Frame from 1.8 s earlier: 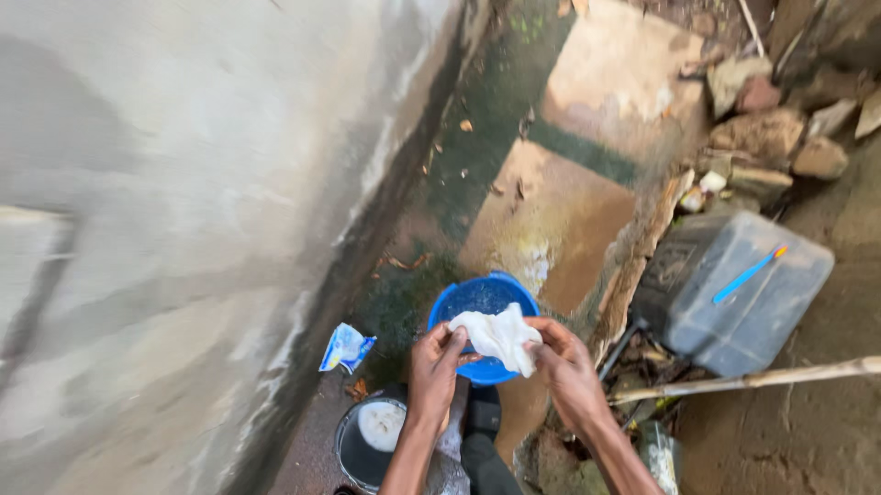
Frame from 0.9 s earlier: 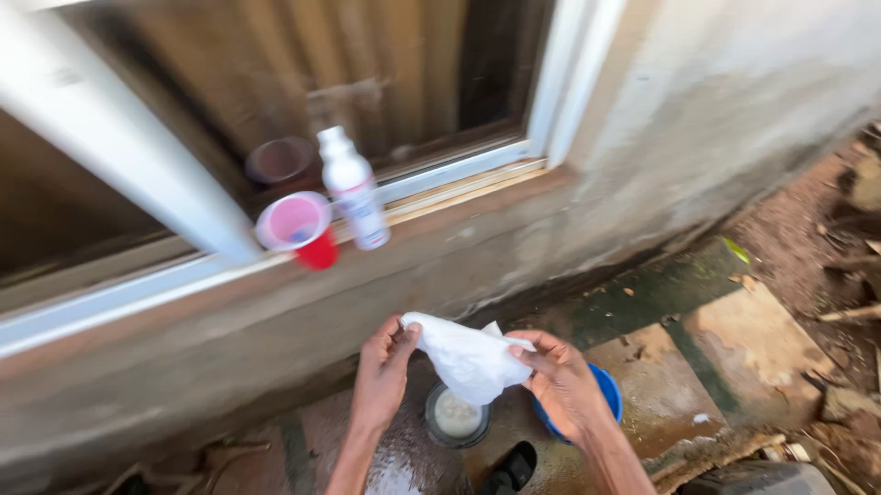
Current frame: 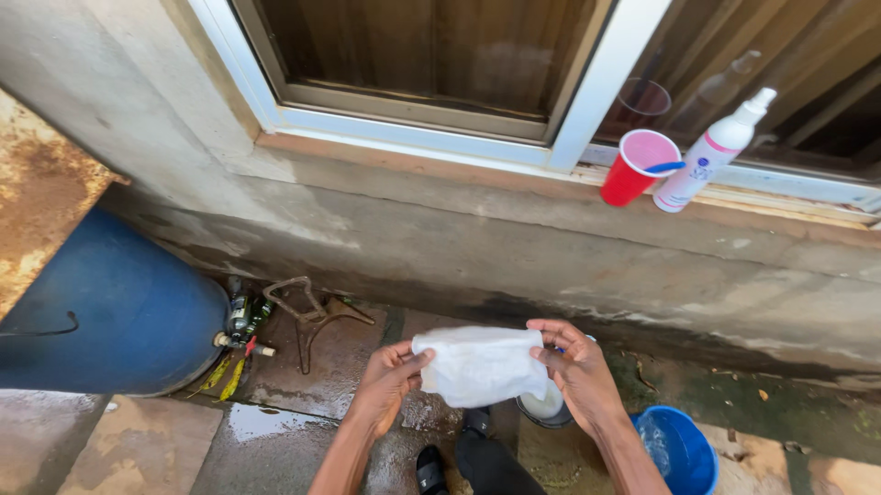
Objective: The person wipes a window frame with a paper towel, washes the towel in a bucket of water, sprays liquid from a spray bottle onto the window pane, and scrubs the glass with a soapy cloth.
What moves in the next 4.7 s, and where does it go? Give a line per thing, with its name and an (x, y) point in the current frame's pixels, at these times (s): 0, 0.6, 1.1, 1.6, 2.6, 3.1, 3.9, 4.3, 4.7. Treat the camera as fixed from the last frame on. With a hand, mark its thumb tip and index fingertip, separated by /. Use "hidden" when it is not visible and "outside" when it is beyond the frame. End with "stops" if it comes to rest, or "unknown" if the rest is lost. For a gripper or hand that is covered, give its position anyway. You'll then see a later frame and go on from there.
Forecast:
white paper towel: (480, 364) (469, 265) (460, 242) (435, 187) (537, 118) (587, 8) outside outside outside
left hand: (432, 353)/(438, 350) (414, 252)/(417, 258) (419, 243)/(420, 243) (417, 190)/(424, 181) (507, 104)/(522, 128) (556, 17)/(569, 23) outside (258, 1)/outside (175, 36)/(187, 30)
right hand: (532, 354)/(529, 324) (523, 261)/(521, 257) (488, 223)/(486, 224) (482, 209)/(468, 194) (560, 120)/(553, 114) (604, 16)/(604, 3) outside outside outside

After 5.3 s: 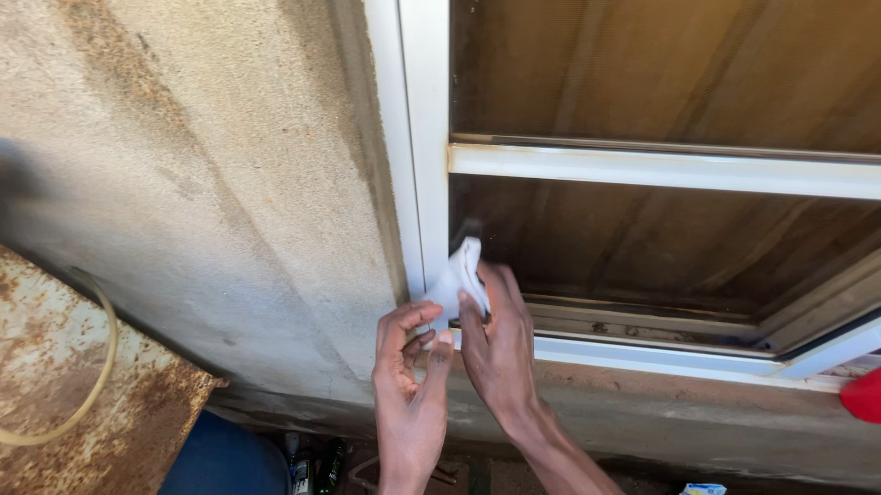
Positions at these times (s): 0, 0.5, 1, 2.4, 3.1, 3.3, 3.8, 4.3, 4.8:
white paper towel: (458, 282) (607, 258) (462, 257) (573, 290) (620, 315) (764, 339) (657, 344) (463, 327) (471, 237)
left hand: (447, 334)/(442, 306) (531, 328)/(522, 286) (471, 339)/(449, 296) (537, 363)/(522, 321) (637, 371)/(622, 331) (771, 397)/(755, 355) (620, 396)/(616, 353) (473, 388)/(451, 349) (466, 337)/(445, 278)
right hand: (466, 291)/(465, 263) (584, 277)/(606, 250) (464, 297)/(462, 252) (581, 315)/(585, 283) (623, 344)/(622, 319) (769, 366)/(781, 338) (668, 358)/(670, 334) (478, 344)/(469, 316) (484, 256)/(478, 219)

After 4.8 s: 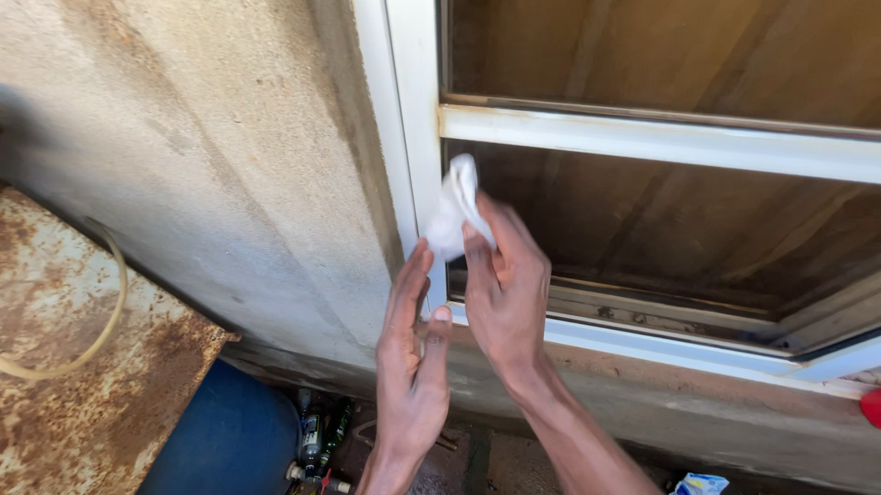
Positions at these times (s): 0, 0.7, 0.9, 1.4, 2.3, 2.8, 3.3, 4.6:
white paper towel: (456, 209) (466, 298) (545, 317) (802, 364) outside (741, 348) (677, 386) (812, 362)
left hand: (444, 311)/(427, 250) (476, 340)/(465, 306) (539, 347)/(540, 316) (719, 379)/(714, 356) (839, 367)/(822, 322) (734, 402)/(719, 350) (662, 387)/(663, 377) (748, 407)/(745, 383)
right hand: (468, 230)/(464, 190) (484, 324)/(471, 296) (562, 340)/(552, 312) (831, 382)/(836, 362) outside (747, 369)/(754, 344) (696, 371)/(677, 358) (816, 384)/(830, 361)

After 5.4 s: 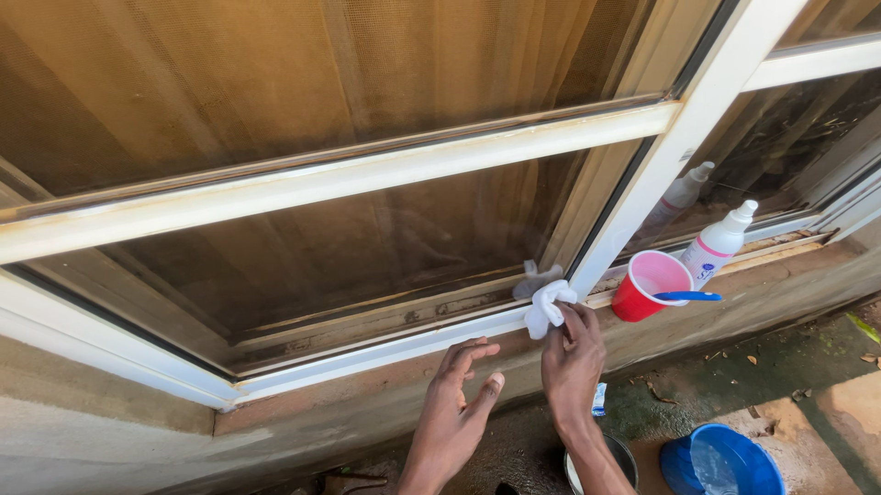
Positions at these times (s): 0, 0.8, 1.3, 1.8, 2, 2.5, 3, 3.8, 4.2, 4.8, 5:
white paper towel: (548, 307) (493, 322) (337, 355) (406, 374) (439, 362) (488, 355) (455, 276) (539, 278) (545, 295) (571, 177) (480, 190)
left hand: (504, 377)/(497, 348) (468, 390)/(458, 353) (365, 404)/(351, 375) (420, 398)/(399, 356) (440, 382)/(443, 367) (458, 372)/(463, 369) (412, 362)/(414, 332) (487, 352)/(472, 308) (505, 350)/(488, 304) (476, 322)/(461, 260) (379, 334)/(366, 278)
right hand: (559, 322)/(557, 297) (504, 332)/(497, 315) (363, 365)/(337, 356) (428, 367)/(419, 356) (467, 351)/(480, 311) (497, 352)/(493, 342) (468, 278)/(462, 267) (551, 288)/(547, 279) (553, 295)/(548, 290) (571, 177)/(577, 168) (467, 212)/(471, 202)

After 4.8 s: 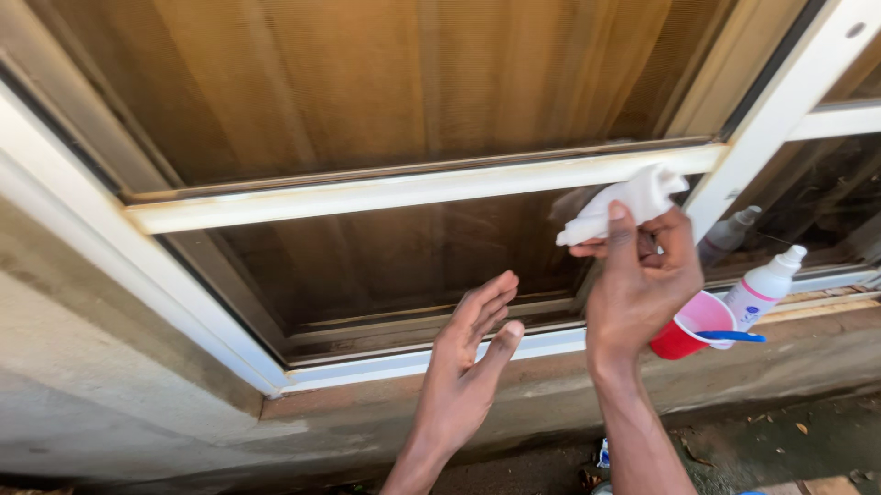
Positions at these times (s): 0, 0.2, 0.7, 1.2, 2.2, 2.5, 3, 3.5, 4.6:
white paper towel: (622, 203) (540, 207) (211, 251) (288, 374) (350, 327) (263, 346) (435, 458) outside outside
left hand: (524, 327)/(512, 271) (438, 327)/(428, 279) (265, 369)/(272, 331) (259, 427)/(259, 398) (274, 450)/(276, 423) (286, 436)/(284, 417) (411, 472)/(409, 436) outside outside
right hand: (622, 203)/(628, 196) (528, 226)/(530, 218) (232, 292)/(209, 256) (322, 393)/(290, 369) (359, 349)/(334, 334) (300, 364)/(285, 336) (456, 455)/(442, 429) outside outside

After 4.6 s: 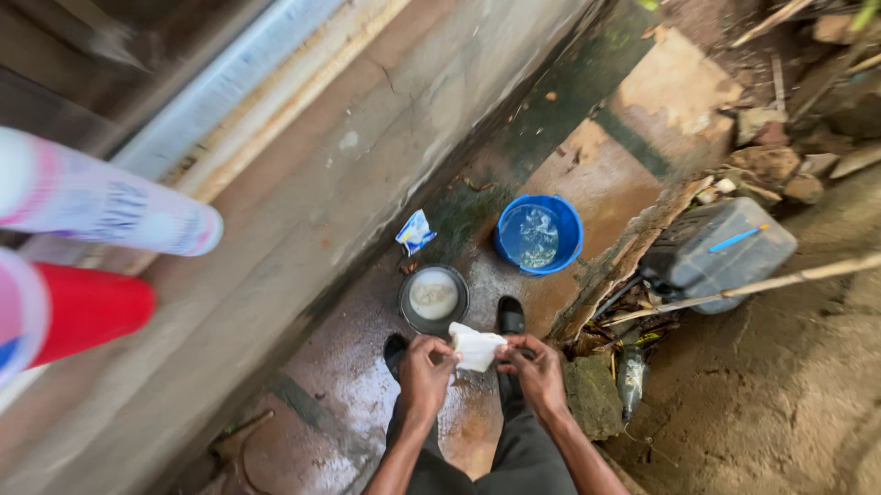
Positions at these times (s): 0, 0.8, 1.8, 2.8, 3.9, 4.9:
white paper towel: (475, 346) (443, 307) (434, 300) stops
left hand: (458, 356)/(448, 355) (443, 316)/(443, 310) (425, 308)/(437, 310) (415, 284)/(426, 285) (434, 290)/(440, 296) (419, 294)/(430, 300)
right hand: (504, 345)/(502, 339) (468, 341)/(460, 337) (432, 289)/(436, 293) (431, 291)/(435, 281) (434, 273)/(436, 281) (429, 291)/(428, 296)

